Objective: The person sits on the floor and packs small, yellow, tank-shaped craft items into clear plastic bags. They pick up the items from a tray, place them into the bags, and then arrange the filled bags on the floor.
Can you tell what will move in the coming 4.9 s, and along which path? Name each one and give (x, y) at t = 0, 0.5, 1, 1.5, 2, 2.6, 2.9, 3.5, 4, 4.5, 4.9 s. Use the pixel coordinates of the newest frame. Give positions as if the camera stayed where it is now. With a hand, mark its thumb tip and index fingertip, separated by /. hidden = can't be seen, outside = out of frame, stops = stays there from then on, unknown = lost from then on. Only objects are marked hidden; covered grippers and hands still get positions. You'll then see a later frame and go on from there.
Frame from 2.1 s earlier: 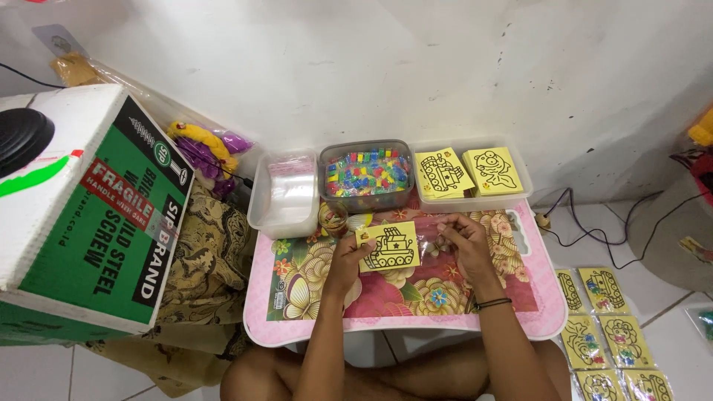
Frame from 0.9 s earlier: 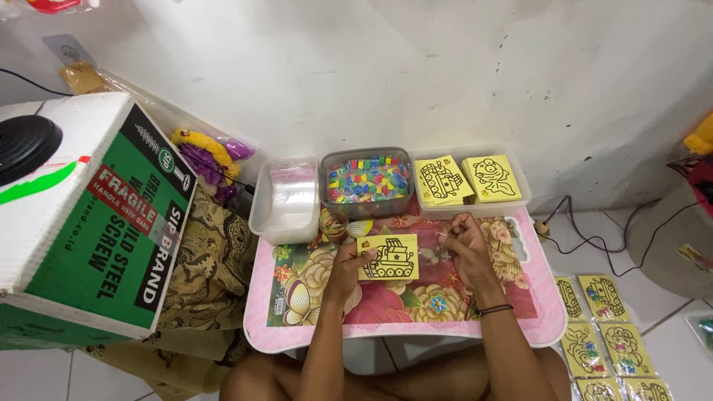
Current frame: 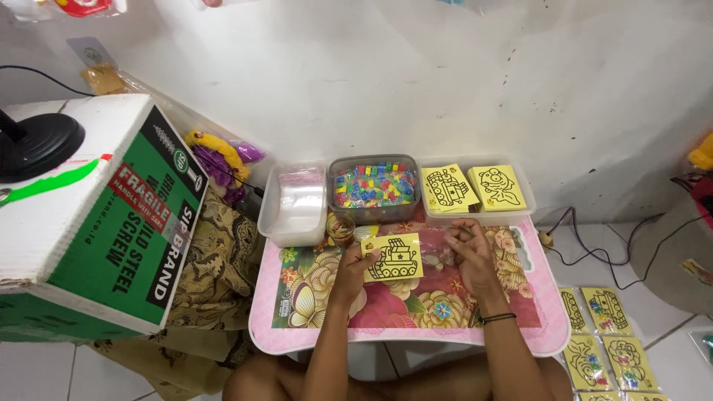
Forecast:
clear plastic bag: (419, 254) (414, 249) (406, 250) (401, 250) (403, 246) (416, 248) (419, 247) (416, 247) (417, 250) (417, 261) (416, 261)
strip of colored sand packets: hidden hidden hidden hidden (357, 183) (465, 229) (460, 237) (423, 244) (403, 241) (401, 249) (396, 248)
right hand: (452, 237)/(455, 222) (454, 233)/(459, 221) (400, 189)/(396, 177) (352, 200)/(345, 205) (358, 186)/(351, 182) (473, 223)/(484, 211) (468, 235)/(478, 218) (438, 244)/(439, 228) (421, 246)/(433, 234) (418, 258)/(418, 242) (405, 255)/(406, 242)

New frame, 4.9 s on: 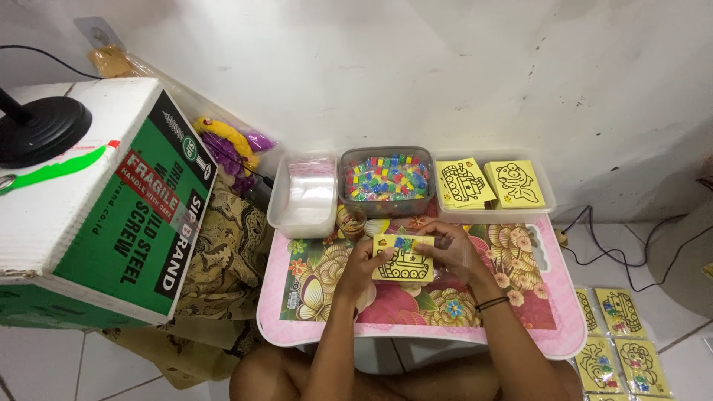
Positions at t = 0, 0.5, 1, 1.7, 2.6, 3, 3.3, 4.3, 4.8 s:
right hand: (414, 251)/(415, 237) (412, 247)/(414, 241) (415, 249)/(416, 242) (415, 249)/(418, 245) (411, 250)/(418, 248) (421, 264)/(419, 250) (409, 254)/(417, 255) (409, 250)/(416, 251) (417, 245)/(419, 247)

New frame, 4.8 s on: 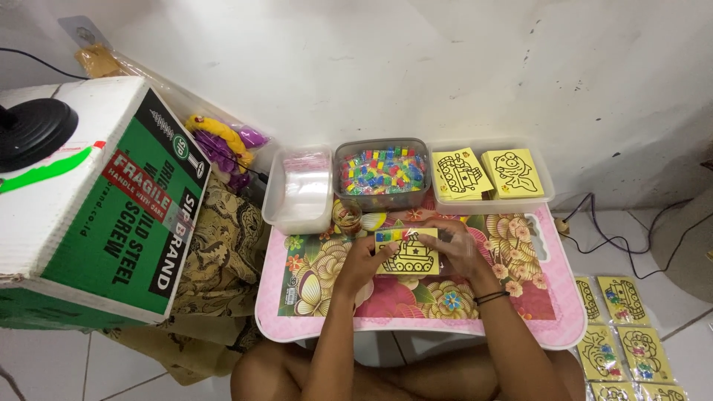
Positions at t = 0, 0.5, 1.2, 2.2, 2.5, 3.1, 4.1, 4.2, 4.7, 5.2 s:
yellow tank picture card: (407, 251) (399, 245) (399, 243) (400, 244) (397, 245) (397, 244) (384, 254) (383, 255) (390, 250) (396, 242)
clear plastic bag: (428, 250) (421, 241) (420, 238) (421, 240) (419, 240) (420, 238) (392, 253) (390, 254) (400, 249) (420, 237)
strip of colored sand packets: (390, 235) (385, 230) (384, 229) (385, 231) (383, 231) (383, 231) hidden hidden (367, 233) (378, 230)
thin wooden stick: hidden hidden hidden hidden hidden hidden hidden hidden (341, 199) (492, 200)
left hand: (393, 244)/(400, 247) (384, 238)/(392, 242) (390, 233)/(388, 251) (385, 238)/(394, 241) (384, 238)/(391, 242) (381, 238)/(390, 239) (377, 234)/(367, 261) (377, 232)/(366, 260) (377, 238)/(367, 260) (382, 240)/(388, 241)
right hand: (414, 239)/(417, 241) (418, 238)/(422, 243) (417, 234)/(418, 236) (423, 226)/(425, 237) (421, 239)/(422, 235) (456, 213)/(452, 218) (339, 215)/(353, 212) (339, 215)/(353, 214) (345, 205)/(344, 203) (480, 200)/(482, 199)

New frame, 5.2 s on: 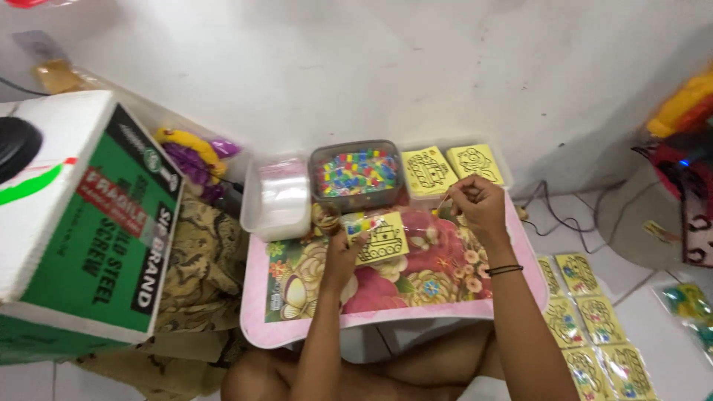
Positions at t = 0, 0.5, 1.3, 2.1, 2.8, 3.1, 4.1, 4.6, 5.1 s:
thin wooden stick: (462, 190) (466, 220) (471, 216) (464, 222) (465, 222) (458, 223) (465, 222) stops
right hand: (452, 191)/(454, 191) (456, 224)/(455, 221) (462, 217)/(463, 213) (455, 225)/(454, 223) (457, 225)/(459, 208) (450, 230)/(448, 217) (459, 222)/(460, 220) (466, 217)/(466, 218) (462, 223)/(467, 204)

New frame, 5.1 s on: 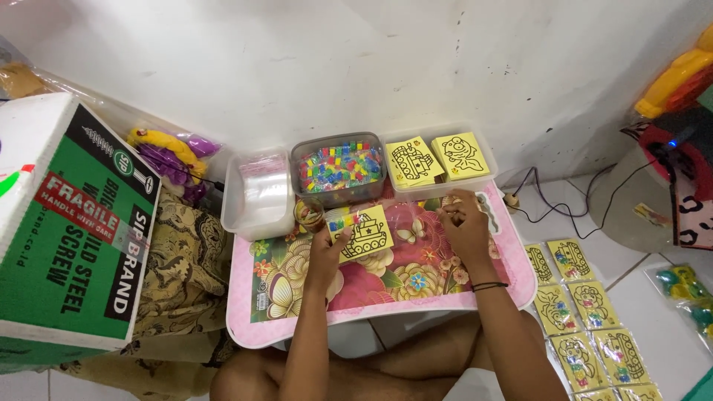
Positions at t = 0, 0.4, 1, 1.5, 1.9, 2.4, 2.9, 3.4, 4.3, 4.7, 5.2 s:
right hand: (444, 213)/(449, 194) (440, 212)/(433, 203) (449, 203)/(450, 199) (453, 203)/(454, 202) (449, 208)/(449, 206) (441, 216)/(439, 204) (445, 212)/(445, 208) (445, 212)/(446, 214) (452, 203)/(452, 206) (452, 202)/(452, 206) (439, 212)/(436, 207)

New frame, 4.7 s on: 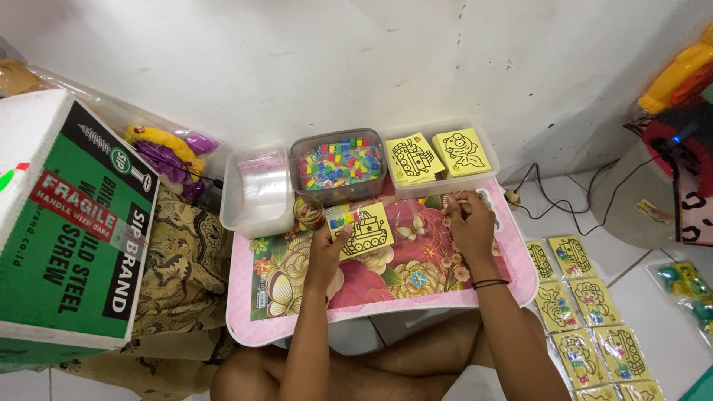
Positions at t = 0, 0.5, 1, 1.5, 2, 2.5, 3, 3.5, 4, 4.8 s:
thin wooden stick: (457, 203) (444, 210) (421, 215) (419, 214) (419, 215) (420, 215) (420, 215) (420, 214) (419, 215) (411, 220)
right hand: (451, 198)/(451, 202) (438, 208)/(435, 203) (428, 221)/(418, 215) (429, 214)/(419, 211) (429, 216)/(420, 214) (429, 216)/(420, 214) (429, 218)/(421, 215) (431, 216)/(421, 214) (429, 218)/(422, 216) (425, 224)/(418, 220)

